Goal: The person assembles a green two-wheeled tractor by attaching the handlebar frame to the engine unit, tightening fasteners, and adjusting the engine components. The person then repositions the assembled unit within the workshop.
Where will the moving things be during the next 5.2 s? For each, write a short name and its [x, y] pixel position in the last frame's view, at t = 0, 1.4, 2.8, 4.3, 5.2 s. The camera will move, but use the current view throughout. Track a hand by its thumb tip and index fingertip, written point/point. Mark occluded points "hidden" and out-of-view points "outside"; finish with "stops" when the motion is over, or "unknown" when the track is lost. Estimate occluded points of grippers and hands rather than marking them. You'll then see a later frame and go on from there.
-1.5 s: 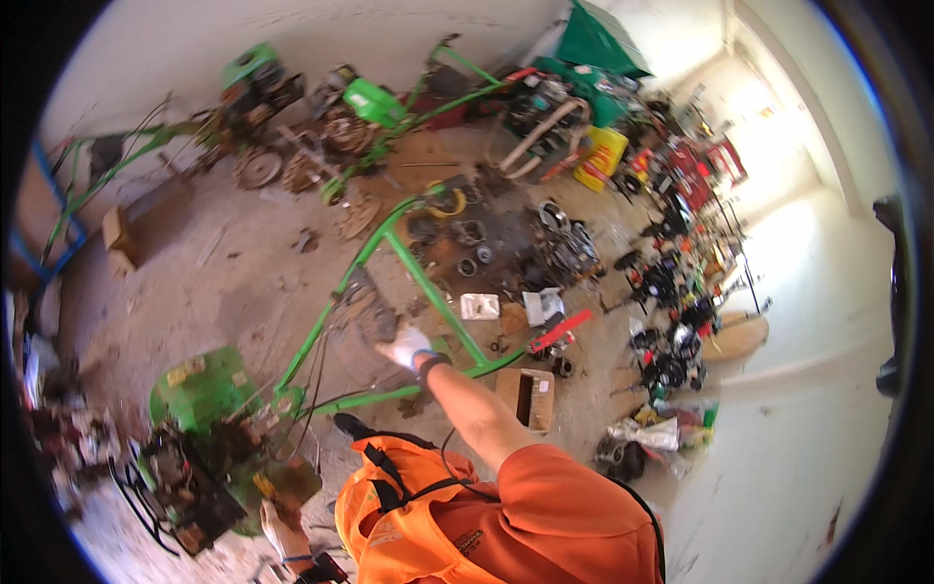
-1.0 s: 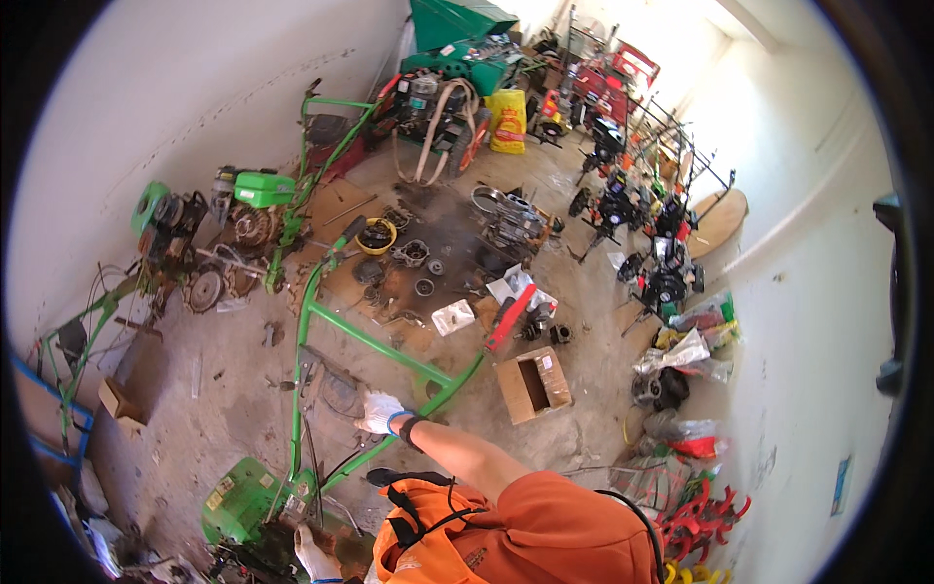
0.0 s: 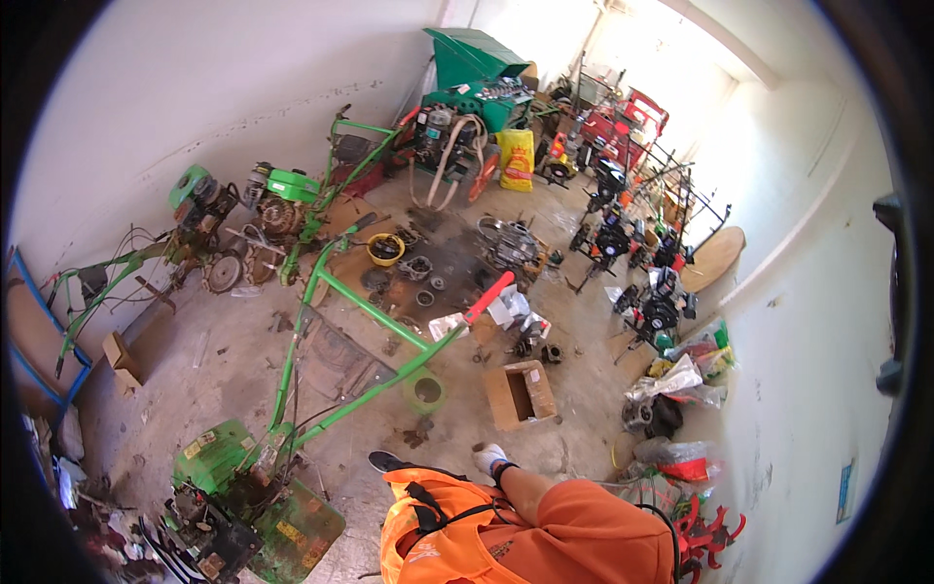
green two-wheeled tractor with handlebar frame: [267, 482] [267, 482] [258, 481] [236, 521] [243, 491]
left hand: [353, 565]/[354, 566] [340, 498]/[348, 496] [360, 558]/[359, 552] [200, 576]/[210, 573] [316, 560]/[321, 551]
right hand: [471, 454]/[472, 451] [406, 338]/[398, 349] [297, 484]/[278, 460] [255, 462]/[251, 444] [280, 449]/[264, 436]

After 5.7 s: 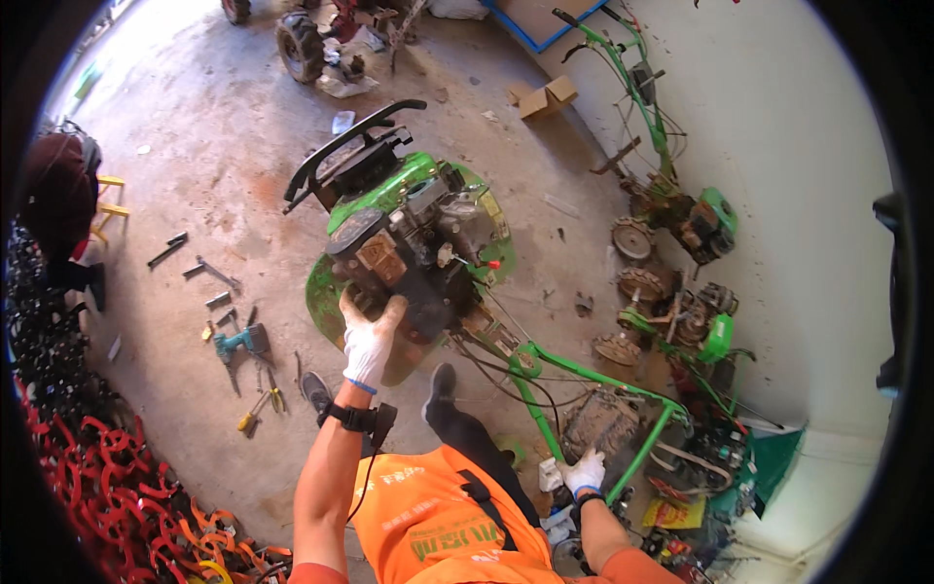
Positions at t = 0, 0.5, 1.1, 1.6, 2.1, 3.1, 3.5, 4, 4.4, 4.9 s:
green two-wheeled tractor with handlebar frame: [452, 299] [424, 289] [428, 279] [416, 254] [414, 247] [422, 255] [420, 247] stops
left hand: [398, 300]/[351, 284] [395, 282]/[351, 267] [370, 240]/[348, 231] [324, 182]/[323, 183] [315, 172]/[318, 176] [388, 388]/[393, 390] [290, 478]/[302, 457] outside/[494, 572] [443, 526]/[451, 512] [364, 455]/[380, 450]
right hand: [559, 465]/[589, 453] [543, 504]/[548, 499] [551, 494]/[552, 484] [578, 500]/[588, 490] [590, 519]/[609, 511] [605, 502]/[629, 499] [541, 486]/[568, 463] [449, 501]/[444, 484] [505, 549]/[507, 542] [515, 456]/[515, 448]

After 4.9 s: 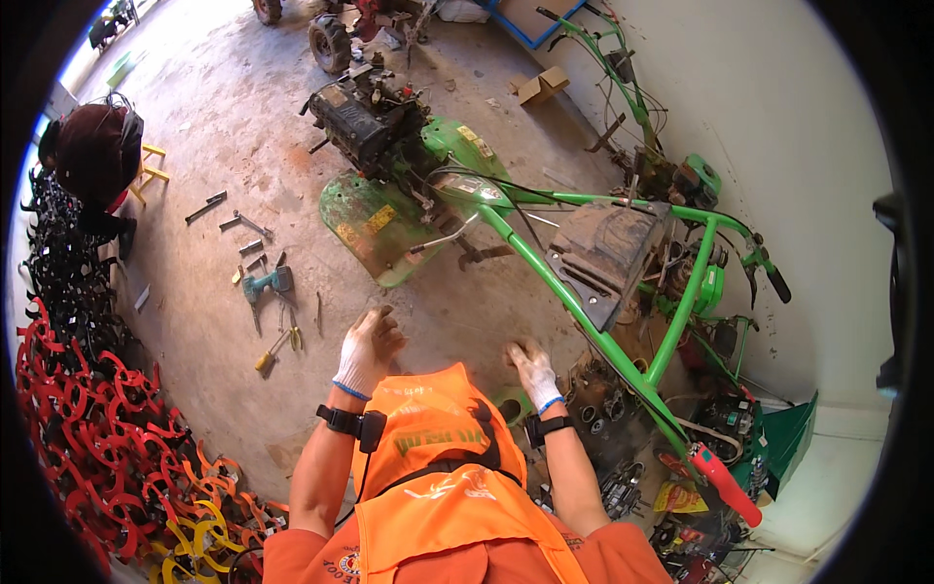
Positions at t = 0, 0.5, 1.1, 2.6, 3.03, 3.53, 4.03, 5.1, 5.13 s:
yellow-handled long-nose pliers: [293, 333] [293, 333] [293, 333] hidden [292, 330] [294, 318] [331, 270] hidden hidden
left hand: [374, 310]/[388, 310] [381, 308]/[388, 308] [394, 276]/[400, 275] [300, 299]/[295, 297] [315, 340]/[294, 339] [304, 324]/[304, 324] [343, 304]/[345, 293] [401, 245]/[396, 237] [403, 243]/[398, 235]
right hand: [511, 353]/[512, 351] [473, 346]/[472, 339] [443, 258]/[446, 254] [443, 205]/[446, 197] [458, 216]/[463, 199] [442, 214]/[447, 206] [432, 227]/[437, 208] [429, 215]/[424, 214] [429, 214]/[424, 214]

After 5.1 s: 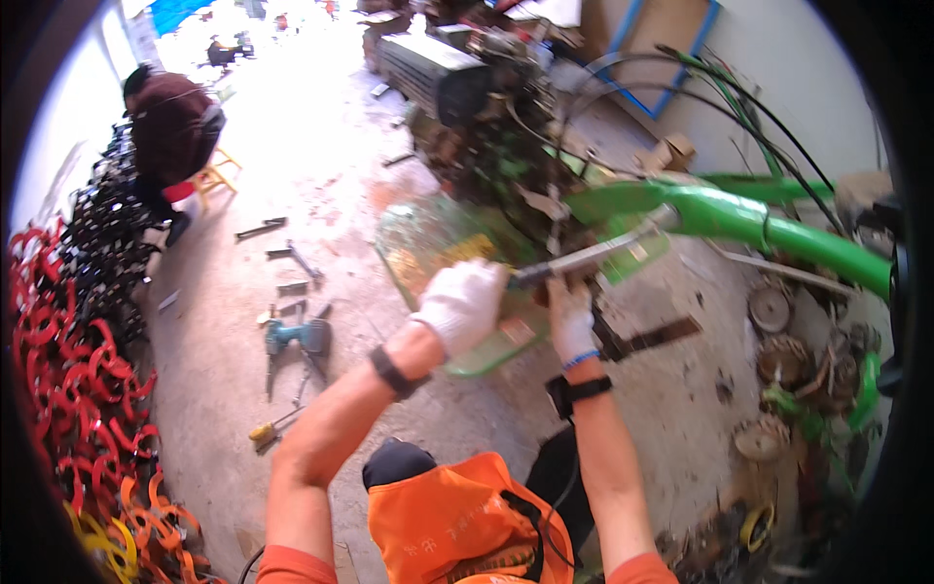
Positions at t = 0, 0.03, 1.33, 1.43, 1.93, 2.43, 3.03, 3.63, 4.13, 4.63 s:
yellow-handled long-nose pliers: hidden hidden hidden hidden [509, 319] [489, 287] [502, 283] hidden hidden hidden
left hand: [497, 301]/[490, 287] [502, 298]/[495, 283] [495, 298]/[489, 287] [495, 303]/[490, 292] [513, 350]/[499, 354] [488, 302]/[475, 302] [479, 298]/[476, 285] [482, 299]/[476, 285] [477, 302]/[476, 282] [502, 323]/[487, 317]
right hand: [549, 268]/[541, 269] [550, 265]/[540, 270] [537, 266]/[532, 258] [535, 270]/[530, 260] [517, 286]/[510, 285] [551, 267]/[534, 270] [546, 264]/[521, 263] [542, 261]/[529, 255] [557, 260]/[527, 257] [536, 261]/[515, 269]

